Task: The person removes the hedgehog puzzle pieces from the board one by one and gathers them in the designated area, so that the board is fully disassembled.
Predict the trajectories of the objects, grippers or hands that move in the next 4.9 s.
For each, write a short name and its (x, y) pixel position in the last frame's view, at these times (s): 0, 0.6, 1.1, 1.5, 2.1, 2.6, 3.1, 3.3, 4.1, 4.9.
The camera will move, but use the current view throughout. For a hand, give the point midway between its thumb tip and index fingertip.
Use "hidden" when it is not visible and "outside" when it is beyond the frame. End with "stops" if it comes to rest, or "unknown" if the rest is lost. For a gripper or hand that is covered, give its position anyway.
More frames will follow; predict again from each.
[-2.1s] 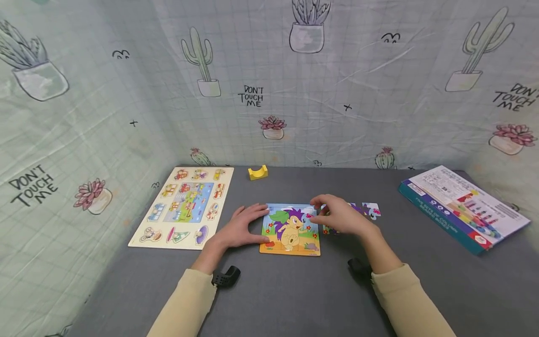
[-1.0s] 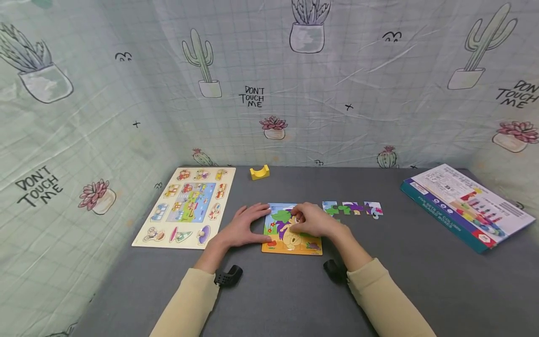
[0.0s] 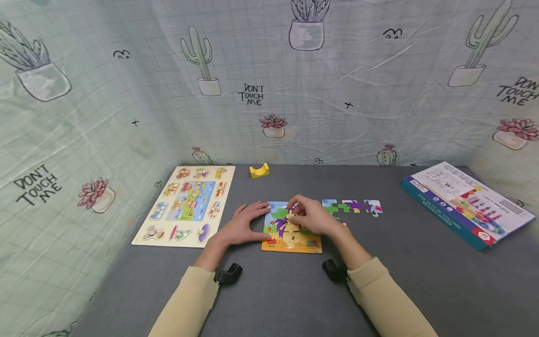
jigsaw piece with tan hedgehog body: (292, 224) (304, 217) (329, 222) (346, 225) (355, 224) stops
right hand: (287, 215) (303, 204) (326, 211) (345, 213) (353, 216) (353, 226) (352, 227) (351, 228) (339, 219) (306, 220)

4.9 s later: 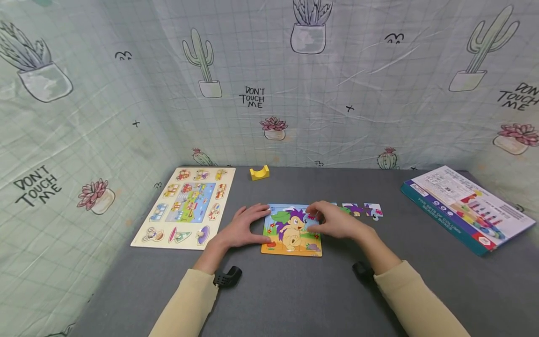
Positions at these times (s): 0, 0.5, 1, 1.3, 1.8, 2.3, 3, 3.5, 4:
jigsaw piece with hedgehog arm and flower: (309, 230) (309, 230) (307, 228) (307, 226) (309, 225) (334, 226) (370, 231) (377, 230) (375, 229)
right hand: (306, 222) (302, 230) (302, 228) (303, 224) (309, 217) (333, 220) (367, 226) (375, 225) (374, 224)

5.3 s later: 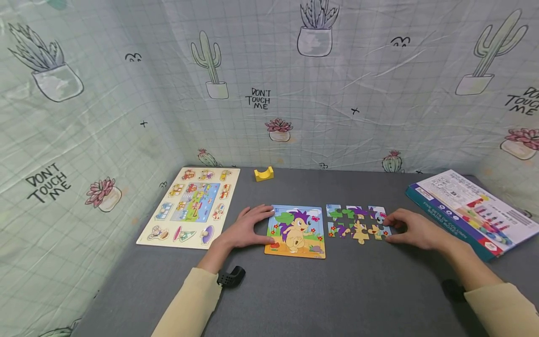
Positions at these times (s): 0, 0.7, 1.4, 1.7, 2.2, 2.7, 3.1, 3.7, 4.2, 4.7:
orange corner jigsaw piece with red rock: (275, 247) (275, 247) (275, 247) (275, 247) (275, 247) (275, 247) (275, 247) (276, 243) (277, 241) (286, 235)
right hand: (384, 233) (356, 217) (295, 220) (281, 228) (276, 235) (276, 240) (275, 240) (276, 235) (276, 230) (287, 223)

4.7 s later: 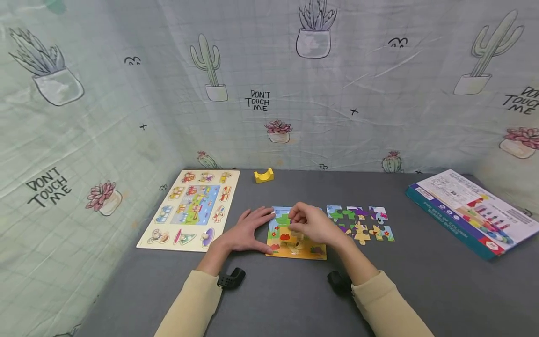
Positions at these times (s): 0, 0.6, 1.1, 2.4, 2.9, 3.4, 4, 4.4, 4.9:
orange corner jigsaw piece with red rock: (287, 237) (314, 241) (337, 246) (341, 252) stops
right hand: (288, 224) (315, 230) (335, 236) (339, 248) (337, 254) (335, 245) (312, 232) (296, 235) (291, 240)

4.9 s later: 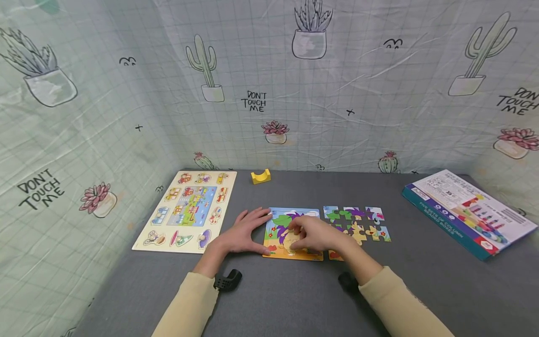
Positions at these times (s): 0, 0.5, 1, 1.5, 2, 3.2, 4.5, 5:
orange jigsaw piece with hedgehog feet: (293, 251) (293, 251) (293, 249) (293, 249) (292, 247) (306, 242) (363, 253) (363, 254)
right hand: (288, 241) (289, 245) (292, 246) (294, 247) (294, 246) (310, 237) (364, 248) (363, 249)

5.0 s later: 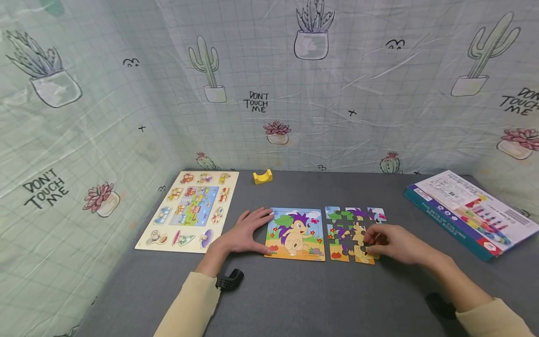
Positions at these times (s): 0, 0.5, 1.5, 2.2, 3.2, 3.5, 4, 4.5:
right hand: (365, 249) (364, 257) (352, 238) (308, 235) (305, 244) (305, 245) (307, 244) (308, 241)

